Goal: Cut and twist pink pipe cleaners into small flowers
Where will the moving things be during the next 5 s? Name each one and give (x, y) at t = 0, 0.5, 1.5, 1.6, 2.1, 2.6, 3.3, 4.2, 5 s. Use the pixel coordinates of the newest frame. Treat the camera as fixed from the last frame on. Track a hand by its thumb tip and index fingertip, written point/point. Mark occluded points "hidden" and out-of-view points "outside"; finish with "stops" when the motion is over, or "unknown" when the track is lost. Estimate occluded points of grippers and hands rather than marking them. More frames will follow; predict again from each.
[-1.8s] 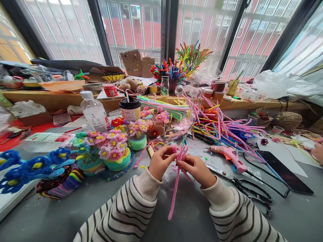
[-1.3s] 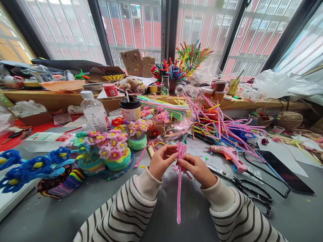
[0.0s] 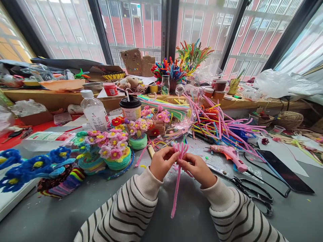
pink pipe cleaner flower bundle: (180, 161) (183, 160) (182, 159) (183, 158) (187, 156) (187, 154) (186, 156) (181, 162) (183, 160)
right hand: (178, 161)/(182, 167) (184, 154)/(186, 162) (182, 156)/(184, 162) (183, 155)/(183, 160) (187, 152)/(185, 154) (187, 152)/(189, 156) (186, 153)/(185, 156) (180, 163)/(184, 167) (181, 159)/(181, 162)

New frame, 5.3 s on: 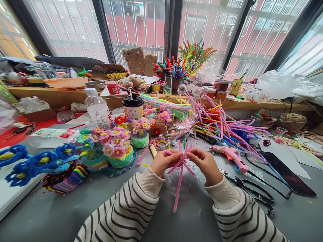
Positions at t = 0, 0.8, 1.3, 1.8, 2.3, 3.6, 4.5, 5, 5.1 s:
left hand: (183, 154)/(181, 155) (188, 163)/(181, 160) (188, 162)/(184, 164) (186, 159)/(181, 161) (185, 156)/(181, 156) (182, 152)/(180, 154) stops
right hand: (186, 155)/(186, 159) (185, 156)/(187, 158) (185, 155)/(188, 158) (187, 154)/(189, 156) (191, 149)/(188, 153) (190, 155)/(188, 158) (187, 158)/(181, 156) stops

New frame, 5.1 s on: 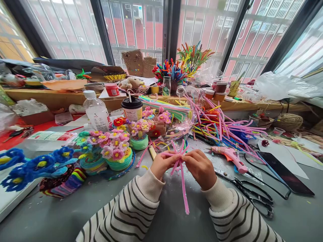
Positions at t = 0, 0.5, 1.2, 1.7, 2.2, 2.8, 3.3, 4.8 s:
right hand: (185, 161)/(180, 160) (186, 159)/(182, 156) (187, 160)/(181, 157) (187, 160)/(180, 158) (185, 160)/(180, 156) (184, 159)/(186, 165) (186, 158)/(186, 162) (185, 163)/(182, 160)

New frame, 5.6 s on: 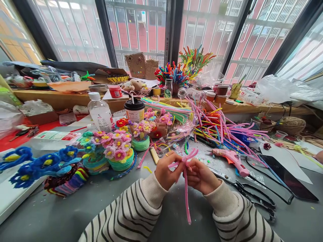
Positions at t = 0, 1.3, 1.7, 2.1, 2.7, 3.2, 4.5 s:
pink pipe cleaner flower bundle: (184, 163) (181, 162) (182, 163) (182, 164) (186, 174) (185, 171) (183, 162)
left hand: (184, 161)/(183, 164) (182, 156)/(178, 155) (180, 153)/(181, 156) (187, 163)/(186, 163) (190, 173)/(189, 175) (190, 169)/(187, 173) (185, 157)/(184, 161)
right hand: (186, 163)/(191, 170) (186, 157)/(188, 163) (189, 155)/(190, 159) (188, 156)/(189, 158) (190, 157)/(190, 161) (193, 156)/(192, 157) (192, 157)/(191, 155)

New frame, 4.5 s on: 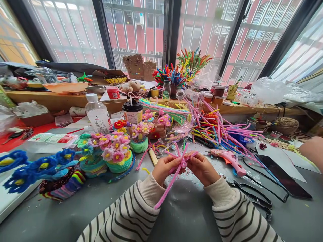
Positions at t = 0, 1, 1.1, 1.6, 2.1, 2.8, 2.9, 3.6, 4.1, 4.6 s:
left hand: (184, 158)/(183, 162) (183, 160)/(182, 163) (182, 160)/(181, 162) (181, 158)/(181, 162) (183, 159)/(182, 161) (182, 159)/(180, 161) (182, 159)/(181, 161) (182, 158)/(178, 161) (181, 158)/(176, 160) (181, 161)/(179, 164)
right hand: (191, 158)/(190, 157) (189, 162)/(183, 156) (189, 163)/(182, 157) (187, 164)/(180, 161) (191, 161)/(185, 153) (187, 161)/(185, 159) (187, 161)/(185, 161) (188, 162)/(182, 158) (185, 163)/(182, 160) (185, 163)/(184, 165)

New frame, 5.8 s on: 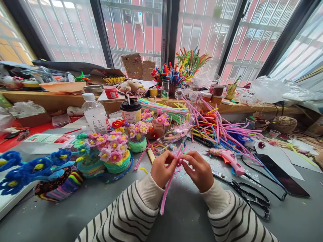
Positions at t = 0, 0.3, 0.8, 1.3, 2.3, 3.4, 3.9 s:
pink pipe cleaner flower bundle: (177, 161) (177, 161) (179, 162) (180, 162) (182, 163) (184, 151) (175, 156)
left hand: (179, 159)/(175, 163) (178, 160)/(176, 163) (178, 161)/(179, 165) (183, 161)/(180, 163) (184, 164)/(180, 165) (179, 158)/(179, 155) (177, 156)/(176, 158)
right hand: (184, 162)/(181, 157) (184, 163)/(180, 159) (181, 162)/(181, 165) (183, 161)/(187, 165) (185, 159)/(182, 162) (189, 153)/(188, 154) (180, 161)/(178, 159)

